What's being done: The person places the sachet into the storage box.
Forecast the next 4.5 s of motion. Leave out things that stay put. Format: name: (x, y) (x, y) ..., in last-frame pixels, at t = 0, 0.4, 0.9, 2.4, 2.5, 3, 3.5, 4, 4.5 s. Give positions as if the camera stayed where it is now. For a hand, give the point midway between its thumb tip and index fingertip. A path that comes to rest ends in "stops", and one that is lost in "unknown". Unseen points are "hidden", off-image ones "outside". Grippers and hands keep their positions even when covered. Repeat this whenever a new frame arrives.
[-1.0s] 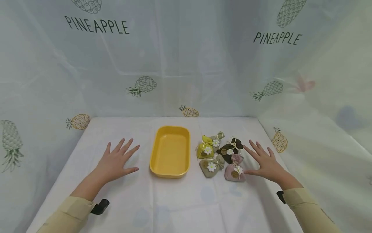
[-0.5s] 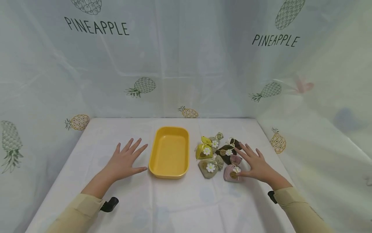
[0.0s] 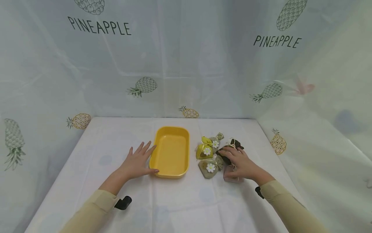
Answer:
beige sachet with white flower: (210, 167) (210, 167) (209, 168) (200, 147) (197, 145) (178, 136) (168, 135) stops
right hand: (224, 166) (216, 171) (211, 169) (203, 146) (200, 145) (180, 136) (169, 135) (167, 135) (168, 132)

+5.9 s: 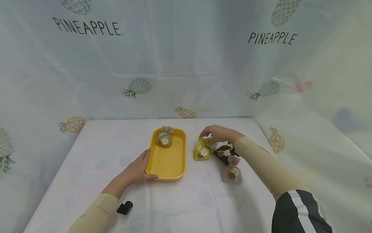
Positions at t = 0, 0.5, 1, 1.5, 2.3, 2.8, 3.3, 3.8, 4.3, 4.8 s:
pink sachet: (232, 172) (232, 172) (232, 173) (231, 172) (232, 173) (222, 165) (203, 150) (184, 139) (175, 139) (174, 140)
right hand: (206, 142) (224, 153) (232, 165) (232, 175) (233, 175) (225, 166) (205, 149) (183, 138) (174, 137) (174, 139)

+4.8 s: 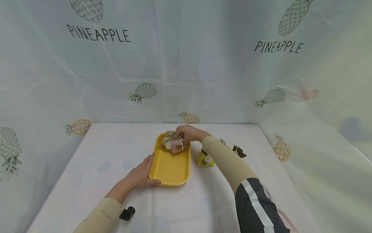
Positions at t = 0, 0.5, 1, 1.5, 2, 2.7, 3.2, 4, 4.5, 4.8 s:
right hand: (178, 143) (180, 145) (181, 146) (191, 145) (204, 151) (207, 161) stops

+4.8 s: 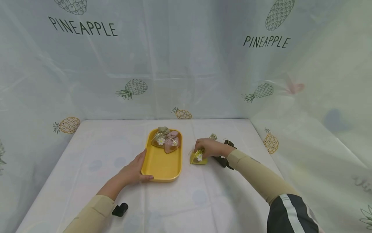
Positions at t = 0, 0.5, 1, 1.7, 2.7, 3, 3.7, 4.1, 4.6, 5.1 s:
yellow sachet: (198, 157) (195, 148) (175, 144) (160, 148) stops
right hand: (199, 157) (196, 148) (176, 143) (157, 147) (154, 148) (154, 148) (160, 148) (175, 145) (201, 145) (217, 149)

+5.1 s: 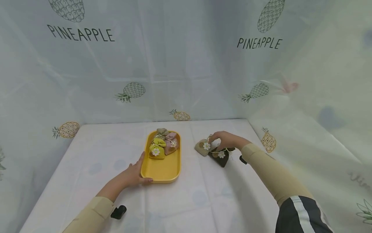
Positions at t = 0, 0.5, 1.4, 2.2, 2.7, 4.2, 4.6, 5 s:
dark brown sachet: (220, 156) (220, 154) (219, 156) (213, 157) (206, 149) (169, 151) (167, 149) (166, 153)
right hand: (215, 149) (223, 151) (224, 154) (218, 153) (212, 145) (170, 145) (167, 145) (168, 149)

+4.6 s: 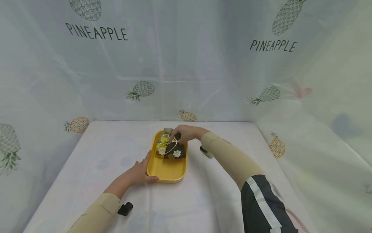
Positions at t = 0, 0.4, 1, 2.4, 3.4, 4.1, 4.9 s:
beige sachet with white flower: (208, 153) (208, 153) (208, 153) (208, 153) (211, 148) (211, 149) (203, 146)
right hand: (175, 145) (175, 148) (176, 151) (208, 142) (213, 148) (213, 149) (204, 148)

